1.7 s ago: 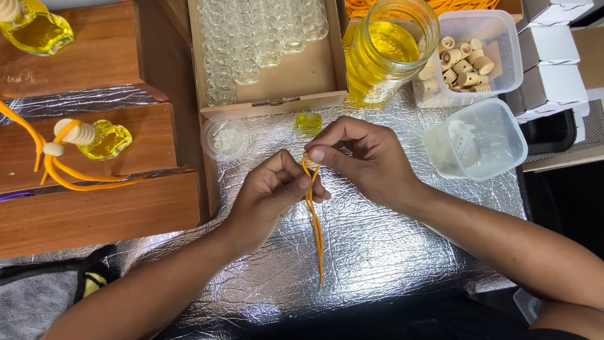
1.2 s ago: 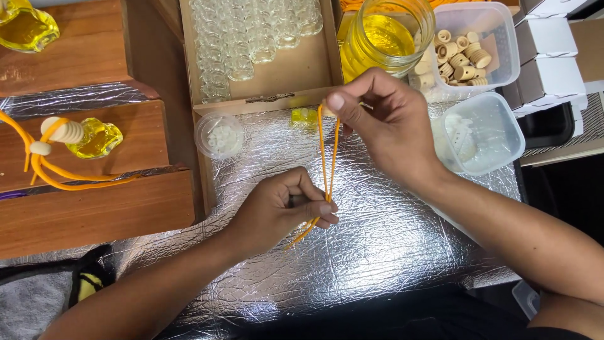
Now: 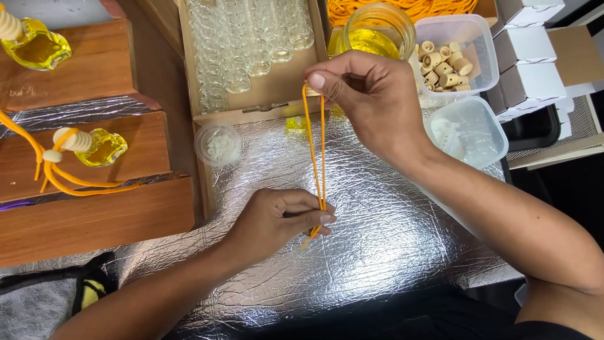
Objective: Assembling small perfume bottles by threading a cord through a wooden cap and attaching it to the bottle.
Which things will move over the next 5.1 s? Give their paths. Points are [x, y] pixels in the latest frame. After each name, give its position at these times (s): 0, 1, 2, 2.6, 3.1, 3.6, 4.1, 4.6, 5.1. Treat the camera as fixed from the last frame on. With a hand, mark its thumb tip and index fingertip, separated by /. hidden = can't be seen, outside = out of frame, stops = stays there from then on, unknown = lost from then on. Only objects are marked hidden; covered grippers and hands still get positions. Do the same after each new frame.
orange cord: [322, 168] [332, 194] [284, 204] [295, 204] [299, 164] [313, 167] [316, 168] stops
ribbed wooden cap: [312, 90] [299, 150] [288, 161] [290, 152] [304, 97] [299, 92] [305, 87] [311, 84] [312, 85]
left hand: [327, 219]/[332, 213] [287, 168]/[286, 144] [269, 163]/[286, 139] [276, 164]/[300, 156] [297, 181]/[326, 170] [322, 222]/[329, 222] [326, 238]/[339, 238] [327, 247]/[342, 246] [326, 252]/[342, 247]
right hand: [310, 80]/[308, 79] [296, 145]/[291, 140] [286, 153]/[283, 152] [288, 142]/[287, 146] [305, 81]/[304, 91] [298, 75]/[299, 87] [303, 72]/[304, 82] [308, 69]/[310, 77] [309, 73]/[308, 74]

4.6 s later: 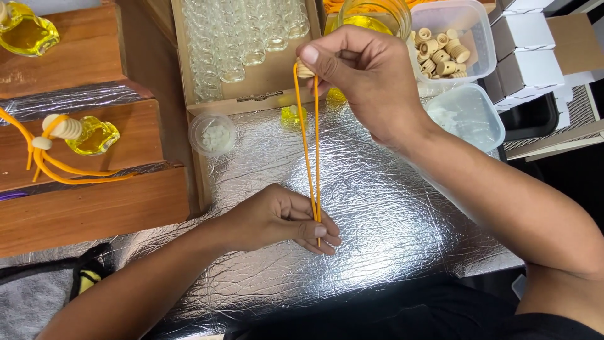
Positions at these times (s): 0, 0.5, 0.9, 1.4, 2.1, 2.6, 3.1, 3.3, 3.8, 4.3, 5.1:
orange cord: [313, 156] [314, 156] [315, 159] [296, 159] [304, 201] [318, 192] [274, 180] [303, 191] [304, 170] [308, 166] [299, 157]
ribbed wooden cap: [305, 69] [306, 71] [307, 74] [300, 102] [292, 134] [291, 131] [280, 137] [284, 134] [295, 98] [290, 79] [299, 94]
left hand: [322, 235]/[338, 235] [322, 240]/[338, 236] [323, 240]/[338, 237] [282, 160]/[299, 147] [281, 148]/[281, 133] [282, 149]/[284, 125] [256, 132]/[282, 119] [267, 145]/[309, 135] [308, 185]/[324, 183] [323, 227]/[332, 223] [277, 165]/[299, 140]
right hand: [302, 54]/[303, 62] [303, 58]/[302, 59] [302, 58]/[303, 60] [298, 91]/[296, 94] [291, 129]/[291, 130] [293, 123]/[293, 126] [280, 126]/[283, 132] [279, 124]/[283, 128] [294, 91]/[295, 90] [288, 70]/[288, 76] [297, 81]/[295, 78]

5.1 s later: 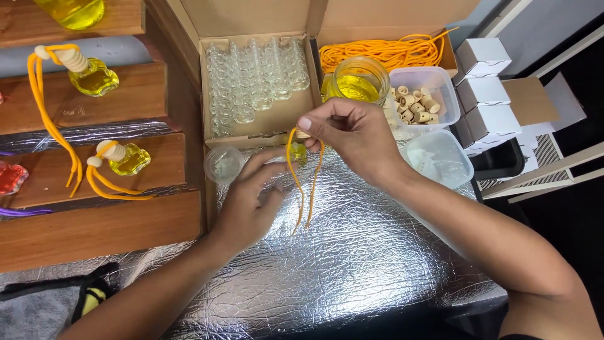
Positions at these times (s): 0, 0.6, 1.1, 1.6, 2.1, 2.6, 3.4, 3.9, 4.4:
orange cord: [300, 184] [307, 205] [327, 214] [320, 221] [316, 217] [315, 219] [318, 214] [317, 214] [310, 216]
ribbed wooden cap: [302, 133] [309, 147] [316, 158] [304, 165] [298, 167] [296, 167] [299, 166] [302, 169] [298, 164]
small glass bottle of yellow perfume: [296, 152] [293, 157] [299, 171] [297, 177] [294, 183] [292, 183] [295, 176] [294, 173] [290, 171]
left hand: [281, 192]/[300, 172] [296, 180]/[301, 166] [296, 187]/[298, 182] [303, 190]/[287, 182] [296, 192]/[283, 171] [297, 191]/[290, 175] [290, 187]/[283, 156] [294, 191]/[286, 165] [279, 177]/[287, 175]
right hand: [301, 123]/[299, 121] [309, 140]/[308, 137] [310, 149]/[309, 148] [301, 159]/[301, 158] [300, 167]/[296, 160] [299, 175]/[292, 155] [297, 179]/[294, 160] [305, 177]/[299, 159] [300, 170]/[296, 154]

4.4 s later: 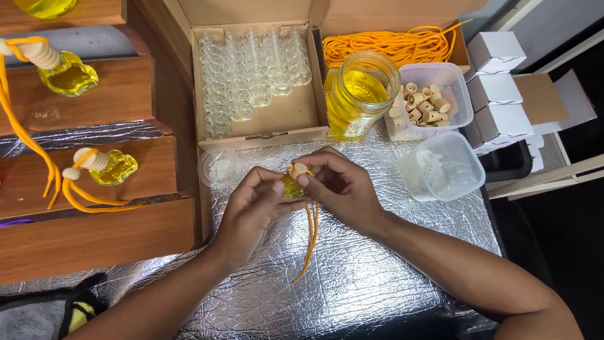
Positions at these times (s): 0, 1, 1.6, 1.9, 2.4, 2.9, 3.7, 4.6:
orange cord: [312, 227] [314, 224] [316, 226] [316, 227] [317, 222] [317, 227] [319, 237] [314, 225]
ribbed wooden cap: [299, 171] [297, 173] [295, 174] [295, 175] [300, 171] [299, 176] [298, 188] [304, 174]
small glass bottle of yellow perfume: [293, 186] [295, 189] [287, 187] [287, 188] [293, 184] [289, 189] [287, 201] [295, 189]
left hand: [278, 185]/[287, 181] [285, 192]/[284, 183] [292, 194]/[291, 184] [294, 197]/[291, 186] [292, 198]/[286, 181] [295, 195]/[293, 184] [301, 212]/[281, 203] [290, 207]/[285, 190]
right hand: [301, 177]/[297, 160] [302, 177]/[292, 162] [298, 180]/[288, 165] [296, 184]/[289, 168] [299, 175]/[290, 162] [299, 180]/[287, 168] [297, 197]/[288, 186] [301, 189]/[294, 181]

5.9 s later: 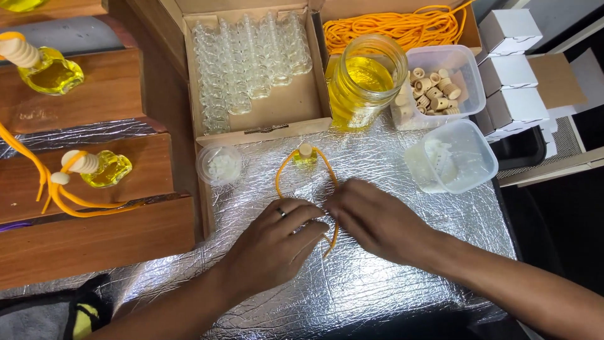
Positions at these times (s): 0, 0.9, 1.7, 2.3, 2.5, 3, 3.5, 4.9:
orange cord: [333, 181] [297, 187] [297, 188] [291, 190] [301, 193] [281, 173] [279, 169] [330, 187]
left hand: [313, 238]/[325, 230] [287, 191]/[297, 183] [292, 194]/[303, 182] [290, 194]/[300, 196] [299, 201]/[305, 205] [301, 204]/[304, 211] [304, 208]/[312, 197] [306, 216]/[317, 208]
right hand: [335, 217]/[326, 209] [313, 205]/[315, 202] [303, 203]/[309, 202] [303, 199]/[307, 197] [309, 194]/[301, 180] [306, 200]/[303, 195] [311, 200]/[308, 195] [429, 101]/[418, 118]

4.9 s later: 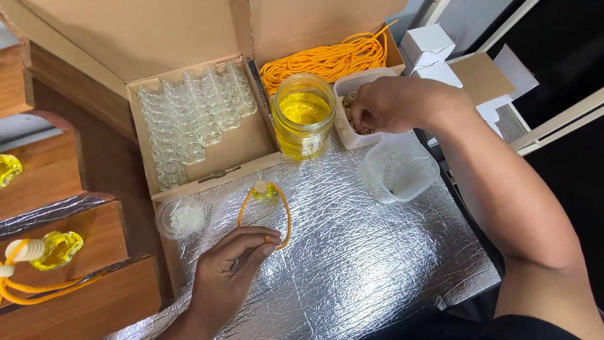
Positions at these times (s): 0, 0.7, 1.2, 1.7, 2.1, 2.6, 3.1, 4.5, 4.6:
orange cord: [288, 217] [291, 217] [293, 217] [291, 217] [289, 217] [288, 217] [282, 215] [240, 213] [240, 213]
right hand: [365, 119]/[361, 135] [357, 130]/[360, 139] [361, 130]/[374, 129] [359, 135]/[361, 134] [357, 134]/[358, 140] [364, 132]/[367, 129] [318, 217]/[295, 203] [266, 242]/[259, 229] [265, 243]/[257, 231]

